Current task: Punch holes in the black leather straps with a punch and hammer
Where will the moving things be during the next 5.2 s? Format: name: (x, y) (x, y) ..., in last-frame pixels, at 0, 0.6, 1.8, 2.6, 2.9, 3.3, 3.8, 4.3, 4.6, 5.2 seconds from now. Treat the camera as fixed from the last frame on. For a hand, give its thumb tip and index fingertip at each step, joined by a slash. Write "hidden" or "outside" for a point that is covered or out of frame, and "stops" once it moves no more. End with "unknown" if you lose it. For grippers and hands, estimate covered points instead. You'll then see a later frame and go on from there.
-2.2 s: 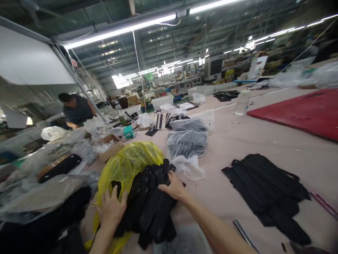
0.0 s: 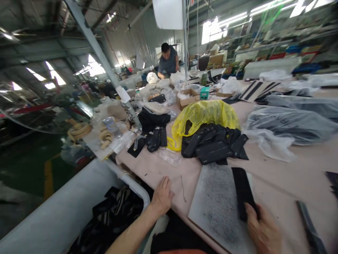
black leather strap: (244, 193) (241, 192) (238, 194) (234, 187) (237, 186) (239, 192) stops
steel hole punch: (310, 227) (310, 227) (310, 227) (310, 227) (310, 227) (310, 227) (310, 227) (274, 206) (231, 190) (226, 190)
left hand: (170, 196)/(171, 183) (172, 202)/(173, 196) (183, 191)/(191, 187) (227, 156)/(234, 154) (215, 144)/(221, 144) (234, 155)/(240, 151) (237, 156)/(237, 153) (255, 198)/(250, 202) (255, 205)/(252, 209) (244, 206)/(245, 203)
right hand: (245, 204)/(246, 203) (250, 201)/(249, 194) (234, 217)/(240, 201) (233, 206)/(237, 198) (234, 202)/(238, 197) (228, 211)/(239, 198) (273, 226)/(283, 217) (286, 225)/(282, 228) (246, 215)/(245, 210) (241, 215)/(244, 214)

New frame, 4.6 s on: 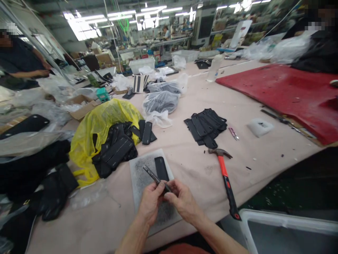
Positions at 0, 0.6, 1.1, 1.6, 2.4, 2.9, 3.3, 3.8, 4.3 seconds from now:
black leather strap: (162, 171) (162, 171) (162, 171) (162, 173) (165, 183) (165, 184) (166, 184) (168, 191) (168, 191)
steel hole punch: (156, 179) (153, 182) (151, 185) (133, 172) (151, 164) (156, 166) (158, 166) (161, 167) (161, 164)
left hand: (166, 183)/(168, 183) (161, 191)/(163, 185) (162, 193)/(164, 188) (145, 174)/(145, 173) (157, 166)/(160, 164) (160, 168)/(162, 165) (161, 167)/(163, 166) (163, 169)/(164, 166) (162, 169)/(164, 169)
right hand: (166, 195)/(165, 190) (164, 200)/(167, 194) (164, 200)/(166, 194) (158, 192)/(158, 172) (166, 203)/(162, 181) (166, 206)/(162, 182) (166, 204)/(163, 181) (183, 187)/(181, 173) (220, 177)/(222, 178)

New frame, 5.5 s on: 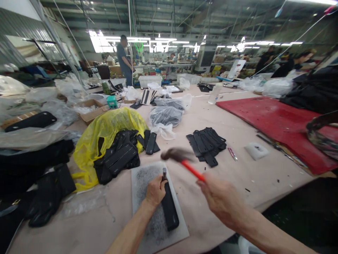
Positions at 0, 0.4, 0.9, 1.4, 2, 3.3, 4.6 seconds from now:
black leather strap: (169, 206) (169, 206) (167, 202) (164, 191) (165, 194) (158, 175) (158, 174)
steel hole punch: (164, 174) (163, 177) (149, 167) (148, 174) (151, 176) (150, 180) (160, 183)
red and black claw hammer: (200, 176) (212, 191) (211, 194) stops
left hand: (164, 181)/(165, 182) (164, 180)/(165, 181) (157, 173)/(158, 173) (155, 178)/(157, 177) (155, 181)/(158, 178) (157, 185)/(159, 182) (161, 187)/(164, 184)
right hand: (203, 181)/(207, 189) (210, 185)/(209, 192) (170, 235)/(166, 201) (166, 197)/(164, 187) (163, 176)/(162, 178) (165, 195)/(164, 177) (208, 192)/(209, 191)

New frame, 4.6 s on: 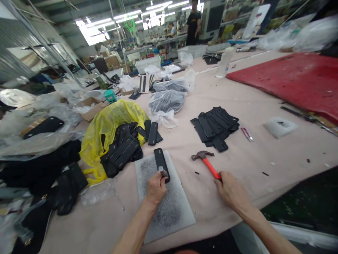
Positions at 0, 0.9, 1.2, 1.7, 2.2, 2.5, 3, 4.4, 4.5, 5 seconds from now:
black leather strap: (161, 164) (161, 164) (161, 164) (161, 164) (161, 161) (161, 165) (168, 157) hidden hidden hidden
black leather strap: (153, 133) (153, 133) (153, 133) (153, 133) (153, 133) (153, 133) (153, 133) (162, 169) (164, 182) (164, 191)
steel hole punch: (163, 173) (164, 170) (164, 171) (164, 174) (159, 172) (138, 173) (139, 173) (139, 173) (139, 173) (141, 168)
red and black claw hammer: (218, 178) (227, 152) (235, 146) (212, 176) (211, 180) stops
left hand: (163, 176)/(166, 174) (163, 177)/(165, 176) (163, 177)/(165, 176) (162, 176)/(165, 177) (159, 174)/(161, 171) (146, 174)/(147, 173) (146, 176)/(148, 173) (145, 175)/(147, 173) (145, 175)/(147, 173) (149, 172)/(151, 170)
right hand: (215, 178)/(217, 177) (199, 177)/(203, 183) (202, 176)/(203, 185) (206, 171)/(208, 181) (167, 182)/(163, 169) (172, 181)/(166, 167) (173, 166)/(173, 160) (166, 182)/(158, 173) (170, 204)/(160, 193) (162, 222)/(163, 206)

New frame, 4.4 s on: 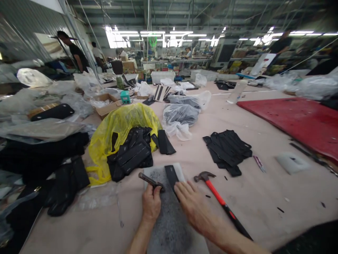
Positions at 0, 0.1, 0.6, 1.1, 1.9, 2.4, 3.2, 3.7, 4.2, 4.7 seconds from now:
black leather strap: (173, 182) (173, 197) (173, 208) (174, 208) (176, 215) (176, 215) (176, 215) (176, 215) (176, 214) (172, 186)
steel hole punch: (152, 182) (151, 181) (155, 177) (163, 181) (170, 182) (173, 183) (173, 180) (173, 182) (170, 183) (160, 182)
red and black claw hammer: (223, 205) (223, 205) (223, 205) (223, 205) (225, 205) (223, 197) (236, 169) (227, 191) (227, 196) (227, 196)
left hand: (158, 186)/(159, 184) (158, 185)/(159, 184) (164, 183)/(165, 181) (170, 185)/(172, 183) (173, 186)/(174, 184) (171, 186)/(174, 185) (171, 187)/(174, 186) (172, 186)/(174, 185) (171, 184)/(173, 184) (169, 187)/(169, 186)
right hand: (182, 199)/(172, 186) (182, 226)/(172, 210) (175, 247)/(175, 227) (175, 244)/(175, 220) (214, 208)/(213, 196) (224, 192)/(226, 202) (235, 187)/(235, 198) (225, 186)/(227, 198) (183, 253)/(177, 212) (177, 215)/(174, 186)

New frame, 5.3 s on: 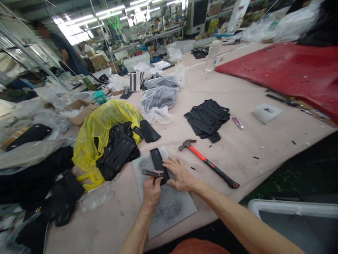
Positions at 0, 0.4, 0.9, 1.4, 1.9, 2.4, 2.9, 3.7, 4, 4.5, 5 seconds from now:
steel hole punch: (152, 174) (155, 174) (161, 173) (163, 172) (164, 174) (163, 177) (161, 173) (161, 172) (159, 172) (144, 169) (141, 168)
red and black claw hammer: (207, 162) (207, 162) (207, 161) (220, 137) (189, 188) (212, 168) (198, 170) stops
left hand: (159, 177)/(162, 173) (161, 177)/(163, 173) (162, 178)/(165, 174) (162, 178)/(165, 178) (161, 179)/(164, 177) (161, 178)/(164, 178) (161, 179)/(164, 175) (160, 179)/(164, 175) (161, 177)/(164, 173) (152, 173)/(155, 170) (149, 171)/(153, 169)
right hand: (168, 183)/(162, 166) (169, 183)/(162, 165) (205, 165)/(205, 163) (208, 154)/(207, 159) (199, 179)/(207, 185) (212, 172)/(220, 179) (167, 152)/(162, 151) (173, 151)/(171, 151) (180, 170)/(172, 164) (170, 176)/(164, 173) (178, 170)/(178, 176)

